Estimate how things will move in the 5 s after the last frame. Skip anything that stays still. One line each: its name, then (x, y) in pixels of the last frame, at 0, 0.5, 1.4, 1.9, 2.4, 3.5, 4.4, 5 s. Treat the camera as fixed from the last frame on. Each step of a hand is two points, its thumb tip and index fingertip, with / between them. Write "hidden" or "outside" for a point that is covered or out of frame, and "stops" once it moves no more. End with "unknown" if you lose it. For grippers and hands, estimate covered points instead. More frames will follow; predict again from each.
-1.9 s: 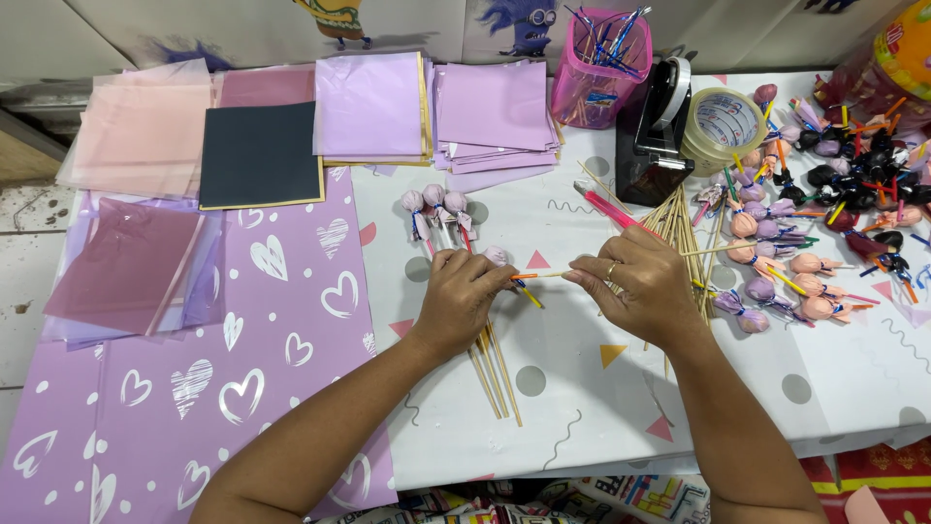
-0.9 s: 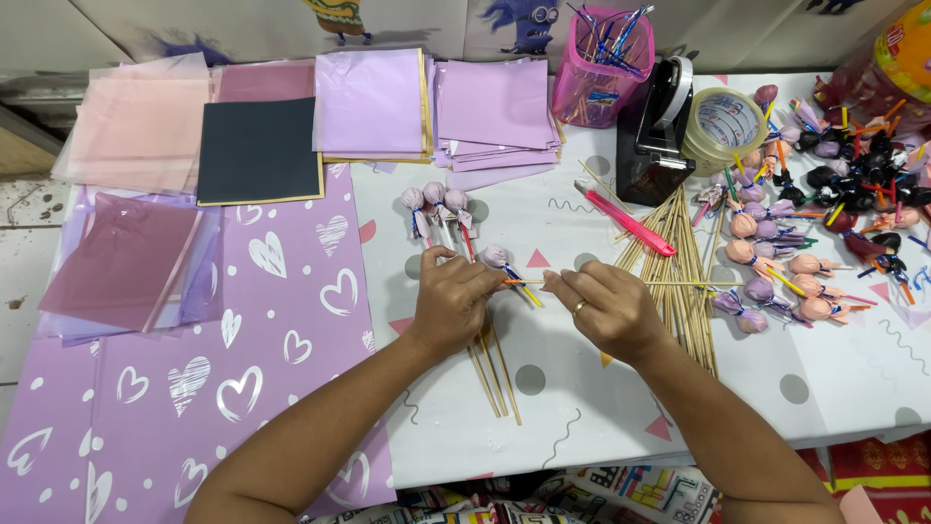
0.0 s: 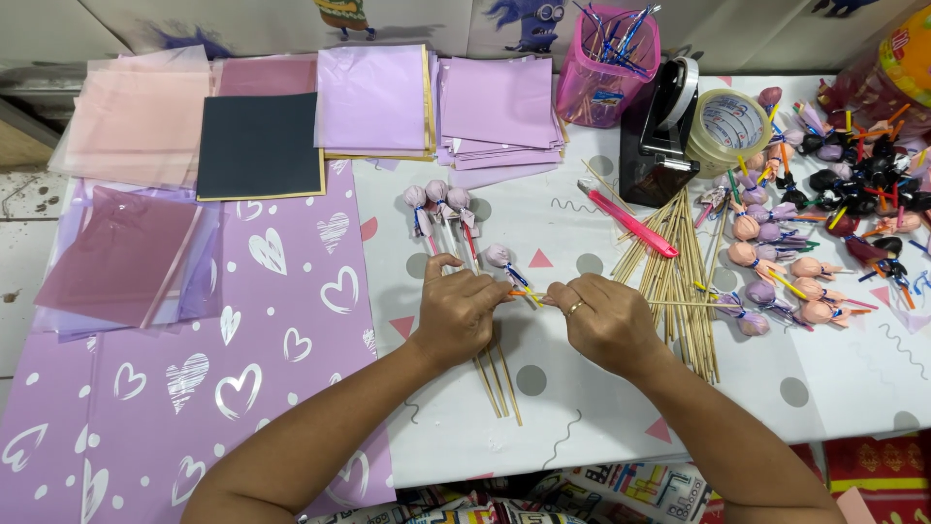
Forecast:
long bamboo skewer: (633, 301) (631, 315) (603, 195) (607, 201) (600, 200) (586, 188) (596, 188) (646, 242)
purple-wrapped lollipop with orange stick: (512, 293) (518, 305) (503, 260) (503, 262) (500, 261) (494, 257) (512, 280) (525, 296)
piece of clear tape: hidden hidden hidden hidden (678, 167) (569, 307) (527, 284) hidden
left hand: (510, 289)/(507, 293) (507, 296)/(511, 301) (501, 265)/(501, 257) (502, 267)/(500, 258) (498, 264)/(500, 258) (494, 262)/(500, 245) (493, 268)/(506, 250) (515, 301)/(530, 293)
right hand: (547, 286)/(561, 300) (546, 297)/(546, 318) (709, 161)/(711, 150) (687, 136)/(689, 141) (694, 189)/(696, 190) (557, 259)/(558, 263) (527, 274)/(527, 278) (531, 267)/(530, 267)

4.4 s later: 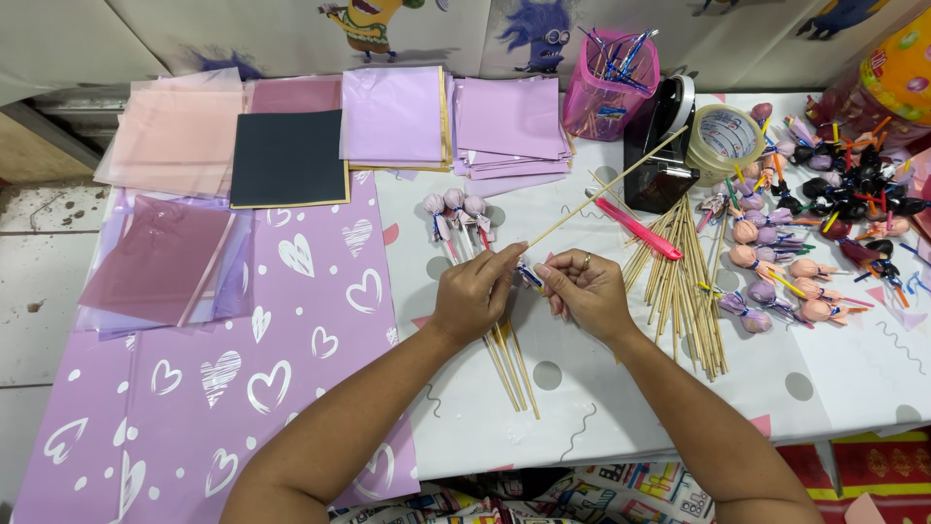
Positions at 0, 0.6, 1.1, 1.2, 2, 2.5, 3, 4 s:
long bamboo skewer: (605, 188) (653, 236) (669, 250) (667, 250) (634, 219) (637, 214) (639, 212) (654, 210)
purple-wrapped lollipop with orange stick: (530, 272) (543, 286) (553, 307) (552, 308) (537, 271) (533, 285) (525, 292) (534, 290)
left hand: (511, 263)/(523, 246) (534, 291)/(547, 283) (549, 308)/(558, 305) (550, 312)/(563, 300) (520, 285)/(542, 266) (535, 285)/(544, 284) (551, 296)/(540, 286) (541, 292)/(545, 280)
right hand: (542, 270)/(542, 274) (546, 263)/(545, 262) (549, 279)/(549, 284) (549, 281)/(549, 285) (562, 283)/(546, 255) (551, 275)/(544, 260) (559, 269)/(552, 271) (561, 271)/(554, 273)

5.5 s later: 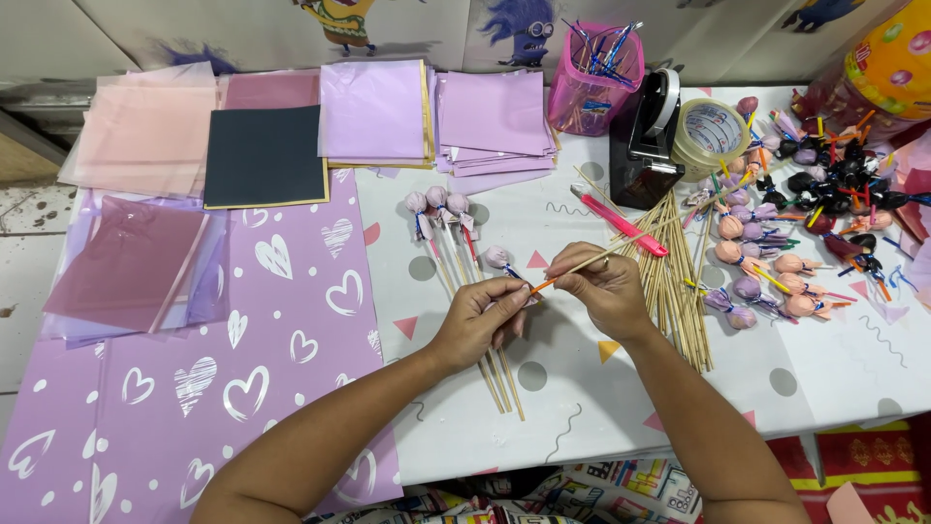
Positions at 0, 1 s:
long bamboo skewer: (646, 234) (689, 242)
left hand: (520, 291)/(536, 295) (509, 278)/(530, 276)

